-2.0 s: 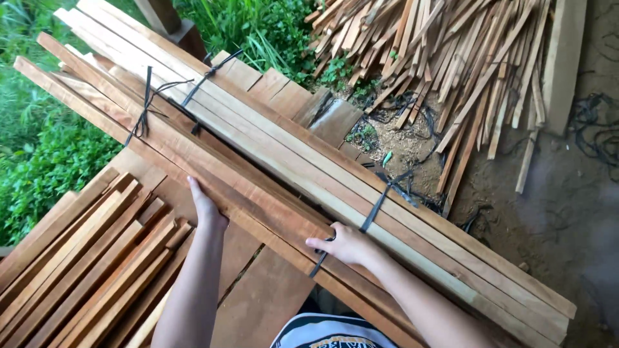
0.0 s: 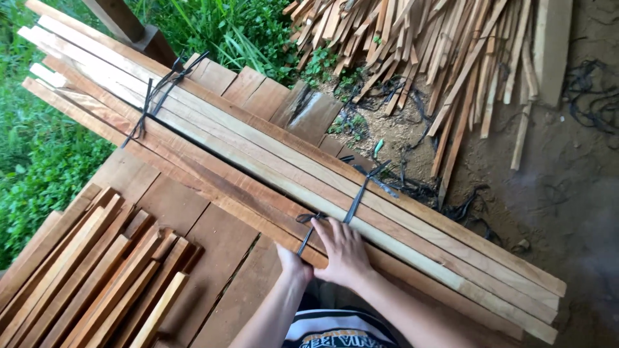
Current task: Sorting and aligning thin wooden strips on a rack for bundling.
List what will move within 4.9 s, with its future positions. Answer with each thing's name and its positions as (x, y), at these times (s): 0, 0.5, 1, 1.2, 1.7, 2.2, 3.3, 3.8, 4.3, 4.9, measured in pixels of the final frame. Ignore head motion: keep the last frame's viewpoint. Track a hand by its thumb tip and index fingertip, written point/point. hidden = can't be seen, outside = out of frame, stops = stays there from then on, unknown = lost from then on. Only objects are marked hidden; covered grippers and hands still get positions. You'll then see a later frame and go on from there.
tied bundle of wooden strips: (253, 198) (256, 197) (255, 200) (245, 178) stops
pale yellow wooden strip: (158, 314) (158, 314) (158, 314) (158, 314) (158, 314) (158, 314) (158, 314) (158, 314) outside outside
right hand: (315, 273)/(315, 218) (309, 263)/(322, 214) (303, 256)/(319, 208) (303, 251)/(319, 208) (302, 263)/(315, 224) outside/(184, 344) outside outside outside outside

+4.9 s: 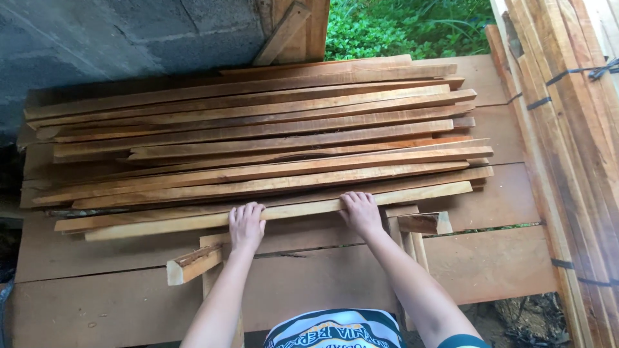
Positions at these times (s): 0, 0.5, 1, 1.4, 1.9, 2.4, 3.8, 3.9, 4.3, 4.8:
brown tapered wooden strip: (266, 130) (266, 130) (266, 130) (280, 136) (292, 157) (296, 219) (302, 244) (300, 249) (305, 297) (310, 300)
left hand: (265, 223)/(263, 209) (275, 185)/(259, 169) (273, 153)/(256, 132) (276, 157)/(259, 135) (264, 176)/(261, 162) (272, 231)/(266, 218) (287, 252)/(280, 237) (288, 258)/(281, 244) (297, 301)/(289, 284) (299, 308)/(292, 292)
right hand: (343, 214)/(342, 198) (329, 182)/(337, 163) (324, 143)/(335, 120) (323, 140)/(336, 124) (336, 169)/(345, 155) (335, 221)/(356, 218) (338, 244)/(343, 229) (339, 250)/(344, 237) (348, 291)/(353, 275) (354, 300)/(357, 286)

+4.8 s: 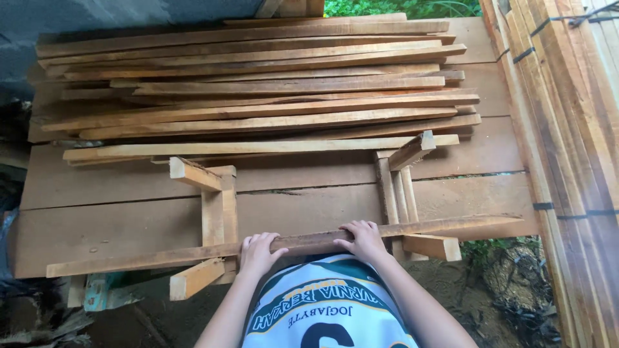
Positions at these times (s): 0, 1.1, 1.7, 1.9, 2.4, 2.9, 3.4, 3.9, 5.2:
tan wooden strip: (247, 36) (247, 36) (247, 36) (247, 36) (247, 36) (273, 38) (273, 48) (277, 46) (288, 182)
long thin brown wooden strip: hidden hidden hidden hidden (271, 48) (271, 48) (275, 59) (278, 66) (273, 142)
left hand: (285, 250)/(279, 237) (289, 245)/(282, 237) (290, 239)/(283, 245) (292, 244)/(276, 244) (271, 89)/(262, 79) (242, 66)/(228, 39) (241, 73)/(233, 59) (233, 78)/(234, 65) (280, 198)/(274, 190)
right hand: (337, 242)/(341, 230) (341, 238)/(347, 230) (337, 219)/(340, 221) (333, 191)/(336, 191) (317, 80)/(323, 65) (314, 67)/(323, 45) (319, 71)/(322, 54) (332, 73)/(334, 57) (334, 188)/(346, 179)

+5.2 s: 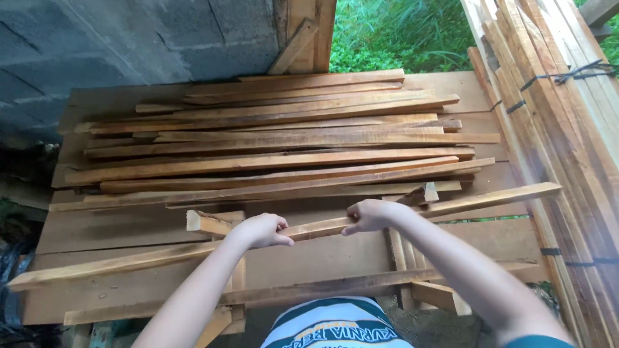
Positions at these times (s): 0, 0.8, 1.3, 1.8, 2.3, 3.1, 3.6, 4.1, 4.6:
tan wooden strip: (300, 232) (307, 247) (309, 276) (309, 277) (306, 275) (312, 273) (311, 280) stops
orange-red wooden strip: (276, 160) (276, 160) (276, 160) (276, 160) (276, 160) (276, 160) (288, 163) (294, 162) (322, 193)
left hand: (291, 247)/(284, 237) (295, 257)/(288, 242) (301, 291)/(290, 269) (282, 300)/(286, 265) (287, 300)/(287, 267) (302, 273)/(291, 274) (271, 186)/(267, 175) (255, 178)/(251, 166) (272, 217)/(269, 202)
right hand: (344, 236)/(355, 226) (332, 244)/(340, 241) (336, 271)/(345, 268) (337, 298)/(337, 258) (340, 292)/(336, 261) (327, 273)/(341, 270) (326, 178)/(328, 167) (329, 172)/(333, 156) (351, 199)/(364, 193)

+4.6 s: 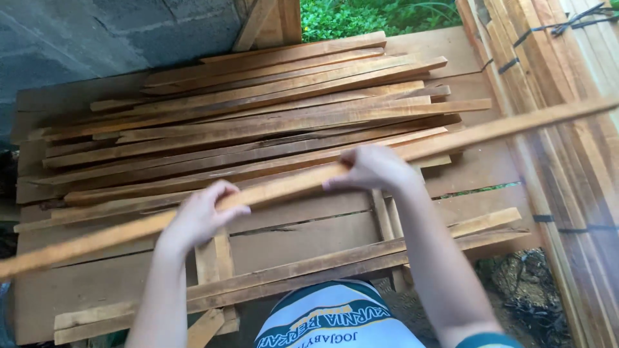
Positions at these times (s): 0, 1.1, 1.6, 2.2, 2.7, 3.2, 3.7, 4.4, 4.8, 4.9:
orange-red wooden strip: (290, 185) (299, 247) (302, 250) stops
cracked light wooden strip: (261, 169) (261, 169) (261, 169) (261, 169) (268, 175) (273, 179) (280, 158) (294, 231) stops
long thin brown wooden strip: (261, 179) (261, 179) (261, 179) (261, 179) (261, 179) (268, 191) (265, 201) stops
left hand: (243, 214)/(238, 197) (282, 264)/(274, 247) (289, 271)/(277, 251) (292, 235)/(286, 235) (262, 184)/(251, 178) (261, 191)/(249, 174) (251, 174)/(242, 155) (295, 244)/(288, 229) (295, 245)/(285, 227) (296, 251)/(285, 229)
right hand: (326, 185)/(342, 175) (333, 240)/(338, 232) (332, 242)/(338, 238) (310, 180)/(315, 166) (310, 173)/(318, 165) (313, 182)/(314, 167) (325, 161)/(324, 135) (312, 238)/(313, 222) stops

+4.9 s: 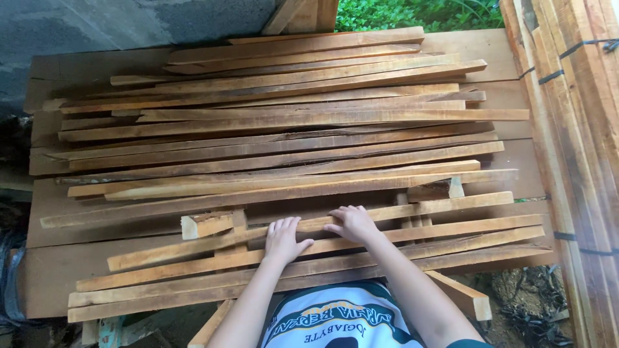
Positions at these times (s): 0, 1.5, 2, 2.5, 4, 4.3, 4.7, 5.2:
tan wooden strip: (311, 268) (311, 268) (311, 268) (322, 262) (333, 277) stops
orange-red wooden strip: (314, 246) (317, 241) (317, 238) (318, 224) (319, 238) stops
cracked light wooden strip: (313, 224) (318, 232) (320, 229) (320, 213) stops
left hand: (310, 243)/(299, 219) (304, 281)/(300, 252) (305, 281)/(300, 251) (308, 267)/(298, 252) (301, 244)/(295, 237) (304, 247)/(293, 236) (314, 270)/(297, 235) (314, 272)/(296, 233)
right hand: (327, 227)/(331, 215) (326, 250)/(332, 214) (326, 245)/(331, 212) (333, 249)/(339, 239) (334, 239)/(345, 233) (336, 241)/(343, 227) (332, 242)/(341, 232) (325, 246)/(333, 232)

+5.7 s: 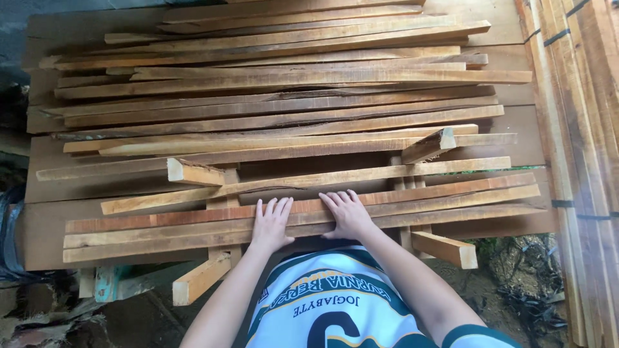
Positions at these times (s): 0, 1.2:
orange-red wooden strip: (304, 206) (310, 241)
left hand: (291, 242)/(290, 200) (300, 250)/(292, 238)
right hand: (325, 238)/(321, 195) (326, 246)/(334, 232)

